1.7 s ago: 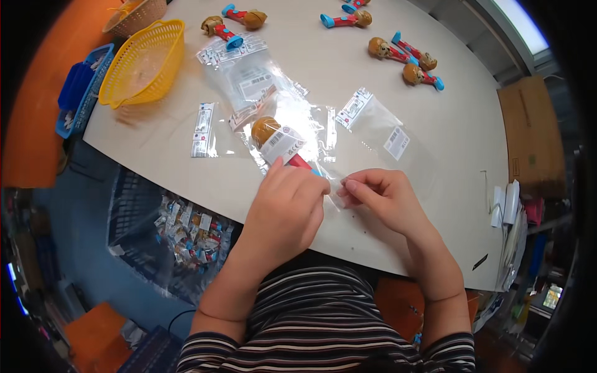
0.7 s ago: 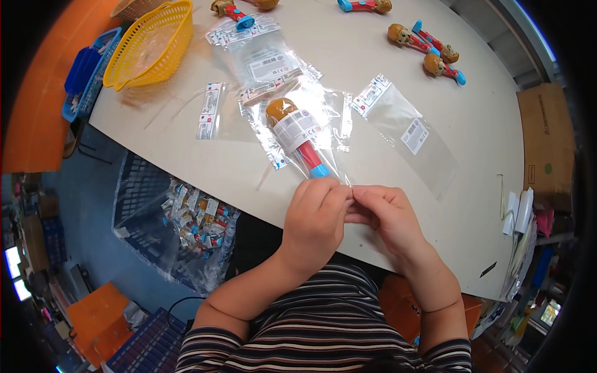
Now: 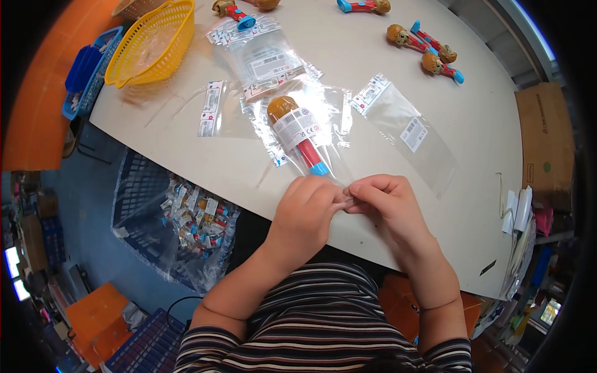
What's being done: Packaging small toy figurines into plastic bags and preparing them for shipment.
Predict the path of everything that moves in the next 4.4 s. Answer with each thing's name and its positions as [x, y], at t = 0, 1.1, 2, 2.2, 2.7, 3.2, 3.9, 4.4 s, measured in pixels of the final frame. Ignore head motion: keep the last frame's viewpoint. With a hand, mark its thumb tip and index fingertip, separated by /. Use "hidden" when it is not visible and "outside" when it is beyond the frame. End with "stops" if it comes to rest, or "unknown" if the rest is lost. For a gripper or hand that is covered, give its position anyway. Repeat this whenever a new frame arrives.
red and blue toy figurine with brown head: [298, 135] [307, 131] [313, 127] [313, 128] [324, 134] [322, 144] [318, 148] [312, 145]
clear plastic bag with barcode label: [299, 136] [309, 134] [316, 128] [314, 126] [321, 130] [320, 139] [318, 144] [315, 143]
left hand: [337, 203]/[337, 200] [131, 42]/[132, 45] [307, 202]/[318, 168] [324, 200]/[330, 176] [318, 202]/[314, 197] [324, 216]/[315, 206] [306, 183]/[297, 163] [293, 207]/[303, 189]
right hand: [357, 185]/[346, 192] [356, 187]/[347, 196] [352, 182]/[345, 171] [359, 174]/[351, 167] [367, 184]/[359, 177] [362, 187]/[357, 183] [355, 203]/[349, 194] [358, 200]/[351, 191]

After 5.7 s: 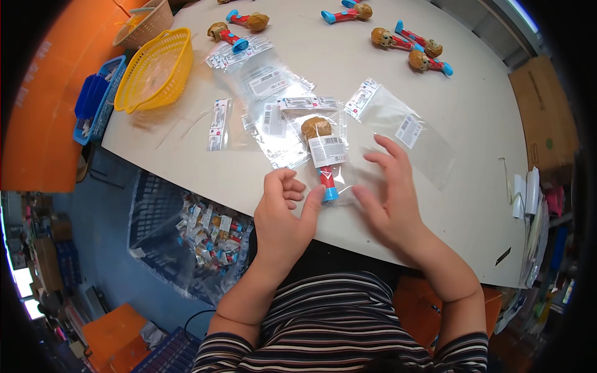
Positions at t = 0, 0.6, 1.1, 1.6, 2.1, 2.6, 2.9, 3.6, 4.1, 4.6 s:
red and blue toy figurine with brown head: [323, 157] [283, 166] hidden hidden hidden hidden hidden hidden hidden hidden
clear plastic bag with barcode label: [323, 152] [287, 150] hidden hidden hidden hidden hidden hidden hidden hidden
red and blue toy figurine with brown head: [429, 63] [429, 63] [429, 63] [429, 63] [429, 63] [429, 63] [427, 66] [423, 76] [358, 156] [352, 153]
clear plastic bag with barcode label: [272, 122] [272, 122] [272, 122] [286, 127] [290, 118] [290, 114] [288, 116] [282, 114] [287, 117] [313, 104]
left hand: [319, 189]/[297, 178] [297, 199]/[249, 172] [222, 217]/[212, 203] [301, 154]/[295, 147] [324, 172]/[305, 139] [297, 156]/[295, 143] [296, 157]/[305, 147] [310, 149]/[307, 145] [318, 145]/[317, 141] [335, 144]/[334, 140]
right hand: [365, 185]/[370, 158] [364, 186]/[362, 153] [355, 195]/[354, 166] [373, 169]/[362, 164] [324, 139]/[323, 148] [327, 129]/[335, 144] [440, 87]/[441, 67] [426, 96]/[422, 97] [378, 170]/[375, 155] [370, 175]/[369, 158]

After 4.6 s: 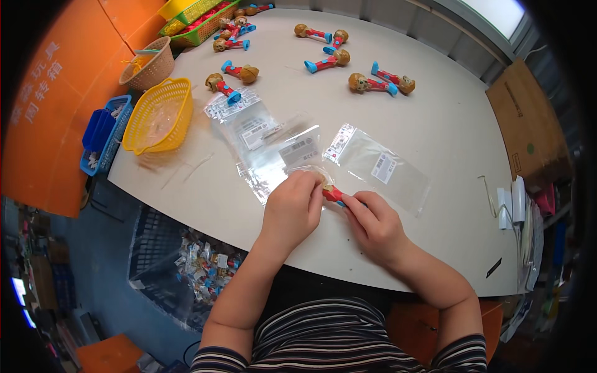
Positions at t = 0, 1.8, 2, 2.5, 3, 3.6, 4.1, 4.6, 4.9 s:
red and blue toy figurine with brown head: [331, 193] [314, 176] [313, 178] [316, 179] [301, 193] [303, 196] [316, 183] [311, 183] [306, 184]
clear plastic bag with barcode label: [297, 152] [306, 165] [304, 168] [302, 168] [290, 193] [297, 195] [301, 174] [299, 178] [293, 180]
left hand: [317, 186]/[316, 183] [336, 220]/[336, 215] [335, 219]/[335, 213] [335, 206]/[334, 200] [341, 207]/[341, 200] [343, 213]/[343, 208] [339, 206]/[332, 198] [336, 214]/[332, 211] [331, 213]/[327, 208]
right hand: [349, 211]/[347, 196] [340, 215]/[341, 182] [342, 220]/[343, 192] [345, 213]/[353, 205] [342, 211]/[344, 196] [343, 218]/[344, 199] [344, 210]/[349, 193] [345, 211]/[350, 196] [346, 207]/[351, 189]

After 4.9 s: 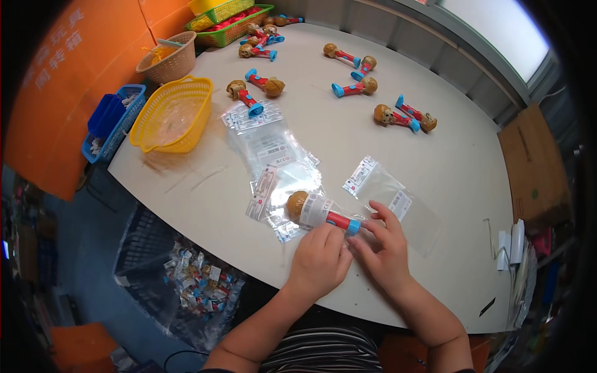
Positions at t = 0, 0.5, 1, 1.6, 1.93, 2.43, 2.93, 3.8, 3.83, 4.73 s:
red and blue toy figurine with brown head: [323, 214] [325, 217] [317, 228] [311, 235] [311, 235] [312, 235] [311, 233] [318, 230] [316, 230] [310, 234]
clear plastic bag with barcode label: [309, 208] [315, 213] [309, 224] [304, 232] [307, 232] [308, 232] [308, 231] [315, 228] [313, 229] [309, 235]
left hand: [343, 245]/[340, 241] [352, 253]/[350, 249] [340, 271]/[343, 262] [307, 288]/[306, 280] [343, 291]/[347, 282] [341, 293]/[347, 278] [343, 287]/[344, 280] [192, 269]/[189, 267] [190, 270]/[186, 268] [310, 290]/[313, 285]
right hand: [357, 241]/[365, 223] [359, 246]/[366, 231] [353, 247]/[363, 233] [336, 273]/[338, 260] [350, 268]/[340, 267] [353, 268]/[340, 259] [350, 270]/[342, 257] [353, 268]/[348, 256] [353, 267]/[348, 255] [353, 277]/[344, 273]

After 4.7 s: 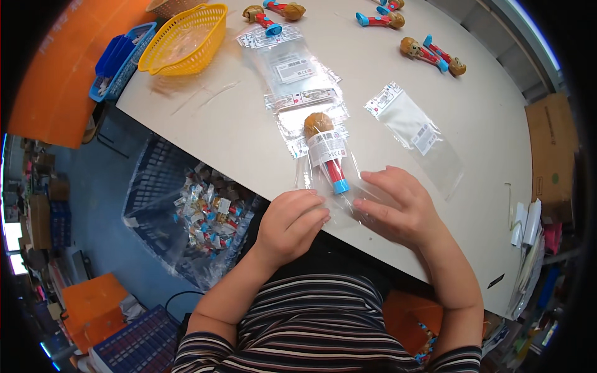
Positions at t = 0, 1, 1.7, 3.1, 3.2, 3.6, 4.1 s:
red and blue toy figurine with brown head: [327, 152] [326, 155] [239, 120] hidden hidden hidden hidden
clear plastic bag with barcode label: [326, 152] [323, 150] [236, 114] hidden hidden hidden hidden
clear plastic bag with barcode label: hidden hidden [286, 69] [313, 69] [315, 68] [311, 58] [306, 69]
left hand: [322, 219]/[326, 211] [302, 189]/[292, 179] [229, 147]/[203, 111] [324, 130]/[326, 121] [330, 133]/[329, 121] [325, 117]/[320, 106] [310, 123]/[309, 117]
right hand: [370, 209]/[362, 200] [379, 193]/[376, 186] [364, 186]/[357, 175] [346, 102]/[335, 125] [339, 109]/[332, 127] [327, 96]/[332, 113] [438, 75]/[436, 65]

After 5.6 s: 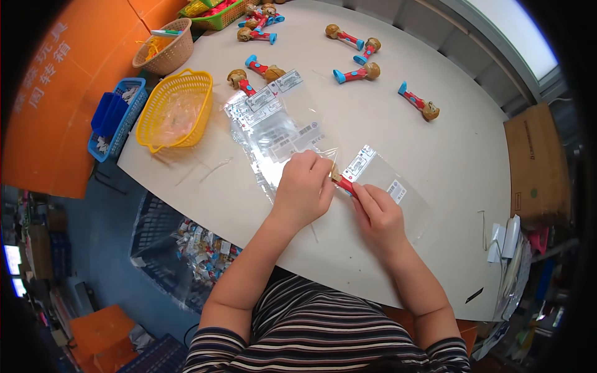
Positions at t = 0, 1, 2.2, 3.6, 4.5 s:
red and blue toy figurine with brown head: [341, 181] [321, 191] [299, 182] [275, 184] [305, 178]
clear plastic bag with barcode label: [305, 131] [286, 163] [287, 179] [271, 181] [304, 176]
left hand: [325, 176]/[322, 172] [326, 204]/[325, 198] [334, 218]/[332, 210] [319, 233]/[317, 229] [165, 246]/[162, 246]
right hand: [356, 197]/[357, 181] [344, 220]/[345, 201] [339, 206]/[336, 189] [330, 217]/[312, 227] [343, 217]/[332, 226]

